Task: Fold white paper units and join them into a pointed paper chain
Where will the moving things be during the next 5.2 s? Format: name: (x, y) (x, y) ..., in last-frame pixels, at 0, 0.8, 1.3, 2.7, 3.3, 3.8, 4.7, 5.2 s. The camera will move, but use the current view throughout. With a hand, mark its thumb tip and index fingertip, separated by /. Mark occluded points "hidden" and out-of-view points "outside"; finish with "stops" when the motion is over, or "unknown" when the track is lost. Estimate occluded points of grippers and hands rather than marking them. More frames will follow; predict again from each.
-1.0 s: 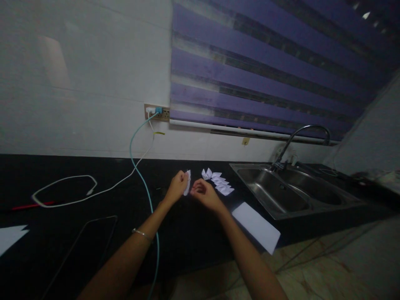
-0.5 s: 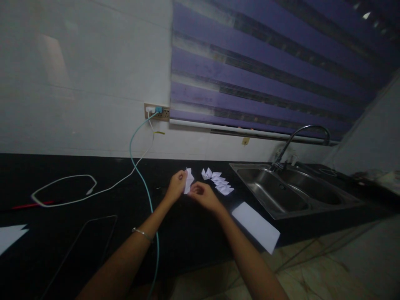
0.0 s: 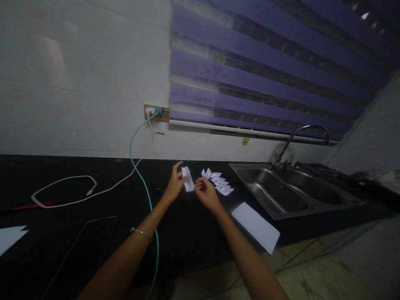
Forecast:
small folded white paper unit: (188, 179) (188, 179) (190, 178) (192, 179) (199, 176) (199, 174) (194, 182) (189, 177)
left hand: (189, 176)/(182, 163) (190, 182)/(187, 169) (193, 182)/(189, 170) (192, 184)/(192, 170) (196, 186)/(196, 185) (196, 183)/(195, 183) (196, 180)/(196, 182) (195, 179)/(192, 188)
right hand: (197, 188)/(196, 184) (197, 186)/(197, 182) (193, 190)/(194, 190) (196, 188)/(197, 191) (198, 186)/(197, 192) (199, 182)/(196, 190) (199, 183)/(195, 193) (199, 182)/(196, 187)

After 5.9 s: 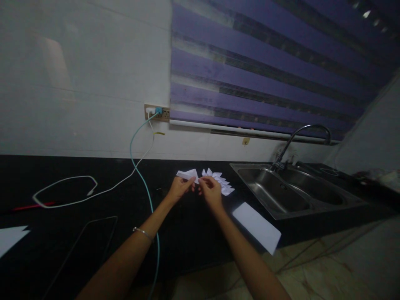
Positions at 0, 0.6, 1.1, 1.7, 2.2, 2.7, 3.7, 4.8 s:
small folded white paper unit: (189, 176) (191, 176) (190, 177) (196, 184) (195, 187) (196, 190) (196, 192) (197, 193)
left hand: (196, 177)/(193, 186) (195, 177)/(193, 183) (189, 170)/(191, 177) (195, 174)/(198, 185) (199, 181)/(202, 188) (198, 182)/(202, 192) stops
right hand: (200, 180)/(200, 180) (199, 182)/(197, 184) (193, 187)/(192, 189) (203, 178)/(201, 182) (200, 182)/(199, 184) (200, 182)/(199, 185) (201, 182)/(200, 185) (203, 180)/(201, 184)

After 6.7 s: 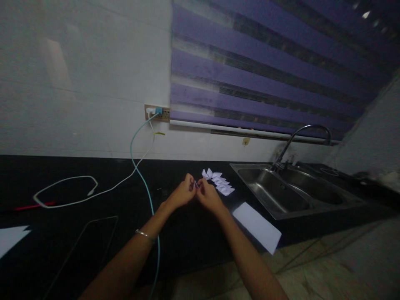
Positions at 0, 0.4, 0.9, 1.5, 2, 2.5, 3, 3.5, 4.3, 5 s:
left hand: (197, 188)/(195, 183) (195, 186)/(197, 181) (196, 181)/(199, 180) (198, 182)/(199, 186) (200, 187)/(199, 192) (199, 189)/(201, 182) (197, 184)/(199, 176) (194, 182)/(197, 174) (193, 181)/(197, 183) (197, 184)/(194, 190)
right hand: (199, 191)/(196, 185) (201, 187)/(197, 184) (204, 183)/(200, 180) (205, 182)/(200, 178) (201, 183)/(200, 184) (204, 179)/(203, 180) (200, 183)/(199, 182) (199, 182)/(200, 182) (201, 183)/(202, 182) (199, 188)/(198, 187)

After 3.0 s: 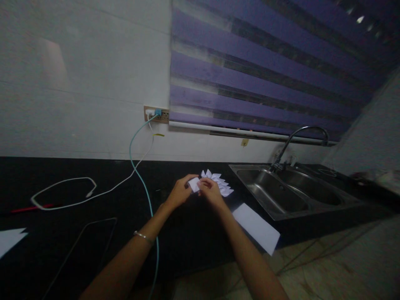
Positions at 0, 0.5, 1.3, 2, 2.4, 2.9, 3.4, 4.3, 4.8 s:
left hand: (196, 185)/(198, 177) (193, 183)/(196, 175) (192, 182)/(197, 184) (196, 185)/(193, 192) (195, 184)/(191, 191) (196, 186)/(194, 197) (194, 183)/(194, 193) (194, 182)/(192, 195) (193, 180)/(191, 189)
right hand: (199, 184)/(198, 183) (198, 183)/(199, 183) (200, 184)/(201, 183) (198, 189)/(197, 188) (196, 189)/(196, 189) (197, 188)/(196, 191) (196, 193)/(196, 197) (198, 186)/(196, 191) (194, 193)/(193, 194)

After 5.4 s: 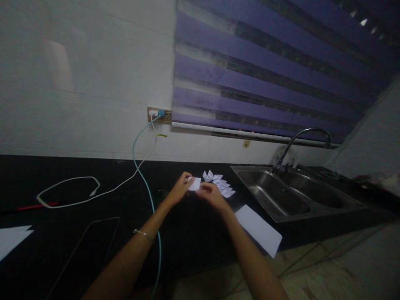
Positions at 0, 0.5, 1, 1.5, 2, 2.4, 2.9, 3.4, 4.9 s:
left hand: (195, 178)/(194, 179) (198, 186)/(197, 188) (199, 188)/(197, 194) (198, 184)/(198, 176) (196, 185)/(196, 181) (195, 185)/(193, 183) (194, 183)/(194, 182) (192, 178)/(192, 177) (199, 188)/(197, 200)
right hand: (197, 192)/(197, 191) (206, 182)/(204, 179) (203, 185)/(201, 182) (205, 183)/(205, 181) (205, 186)/(203, 182) (206, 184)/(204, 182) (206, 184)/(203, 181) (206, 185)/(201, 181) (201, 187)/(200, 188)

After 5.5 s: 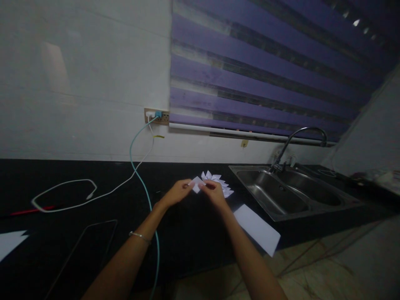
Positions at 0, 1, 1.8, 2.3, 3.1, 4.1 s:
left hand: (195, 184)/(195, 190) (194, 185)/(196, 183) (194, 181)/(194, 186) (194, 181)/(194, 176) (194, 179)/(194, 178) (196, 183)/(197, 197)
right hand: (200, 185)/(199, 185) (202, 186)/(199, 183) (201, 184)/(201, 187) (201, 184)/(202, 177) (203, 182)/(200, 188) (200, 183)/(201, 195)

